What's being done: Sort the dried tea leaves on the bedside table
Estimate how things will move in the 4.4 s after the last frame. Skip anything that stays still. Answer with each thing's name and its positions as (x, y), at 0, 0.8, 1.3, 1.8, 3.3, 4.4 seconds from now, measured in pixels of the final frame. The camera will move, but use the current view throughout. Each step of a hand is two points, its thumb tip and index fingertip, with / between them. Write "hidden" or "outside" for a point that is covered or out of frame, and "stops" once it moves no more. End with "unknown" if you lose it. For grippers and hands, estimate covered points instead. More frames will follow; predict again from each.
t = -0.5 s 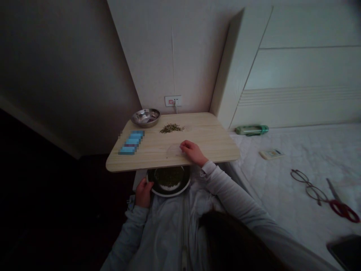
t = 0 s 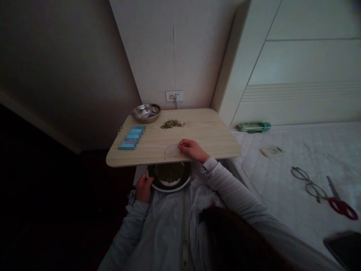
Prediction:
clear plastic protractor: (173, 151) (176, 138) (169, 130) (167, 145) (186, 134) (193, 125)
right hand: (180, 148)/(179, 149) (185, 139)/(183, 136) (174, 133)/(171, 132) (178, 145)/(171, 144) (192, 135)/(195, 136) (198, 127)/(201, 128)

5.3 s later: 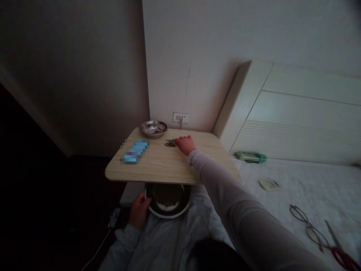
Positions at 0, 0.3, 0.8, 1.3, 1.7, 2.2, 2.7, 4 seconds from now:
small clump of dried tea leaves: hidden hidden hidden hidden (170, 149) (169, 151) (168, 156) (166, 158)
right hand: (176, 142)/(178, 143) (176, 145)/(178, 145) (177, 146)/(179, 147) (177, 149)/(179, 149) (177, 151)/(177, 151) (177, 153)/(178, 153) (177, 158)/(177, 158) (168, 158)/(168, 157)

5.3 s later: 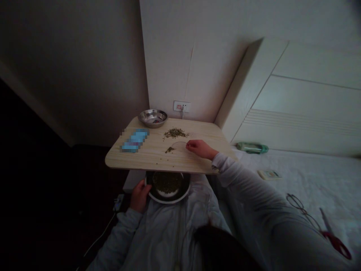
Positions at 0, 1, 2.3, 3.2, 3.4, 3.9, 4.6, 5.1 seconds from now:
clear plastic protractor: (179, 146) (178, 154) (173, 152) (154, 161) (153, 165) (176, 144) stops
dark plate with white rim: (168, 185) (167, 185) (158, 186) (156, 186) (155, 186) (162, 185) (172, 184) (172, 184)
left hand: (152, 185)/(153, 184) (152, 186)/(151, 185) (139, 186)/(140, 183) stops
right hand: (188, 148)/(187, 149) (187, 155)/(186, 157) (182, 153)/(181, 156) (162, 160)/(161, 162) (161, 163)/(160, 165) (183, 145)/(181, 147) (186, 144)/(183, 141) (185, 145)/(182, 142)

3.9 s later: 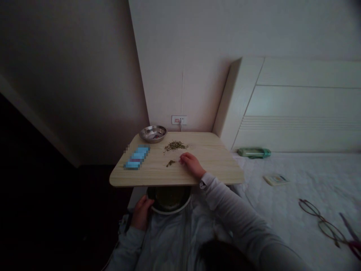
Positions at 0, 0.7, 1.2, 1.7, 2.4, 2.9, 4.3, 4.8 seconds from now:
clear plastic protractor: (175, 157) (179, 156) (177, 156) (177, 157) (173, 161) (174, 162) (173, 164) (172, 169)
dark plate with white rim: (165, 200) (175, 198) (175, 198) (175, 198) (175, 199) (174, 198) stops
right hand: (182, 158)/(181, 160) (185, 156)/(183, 154) (185, 157)/(182, 154) (184, 158)/(182, 155) (181, 161)/(177, 159) (181, 162)/(177, 160) (180, 163)/(177, 162) (179, 166)/(176, 165)

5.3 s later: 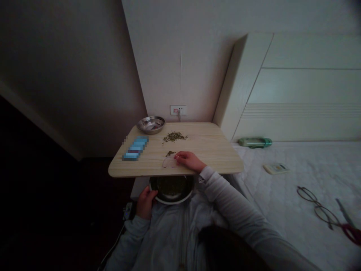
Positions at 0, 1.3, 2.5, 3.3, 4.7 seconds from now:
clear plastic protractor: (170, 162) (170, 164) (170, 166) (170, 157) (173, 148)
right hand: (178, 159)/(175, 160) (176, 161)/(174, 161) (177, 162)/(175, 163) (177, 157)/(175, 156) (179, 147)/(179, 149)

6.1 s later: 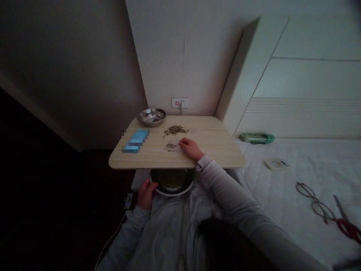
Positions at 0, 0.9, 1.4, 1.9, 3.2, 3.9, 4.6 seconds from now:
clear plastic protractor: (174, 146) (173, 148) (173, 149) (174, 149) (172, 153) (173, 157) (173, 157)
right hand: (180, 144)/(180, 146) (180, 146)/(180, 149) (180, 146)/(180, 149) (180, 145)/(180, 148) (180, 149)/(179, 152) (181, 153)/(180, 156) (180, 154)/(180, 157)

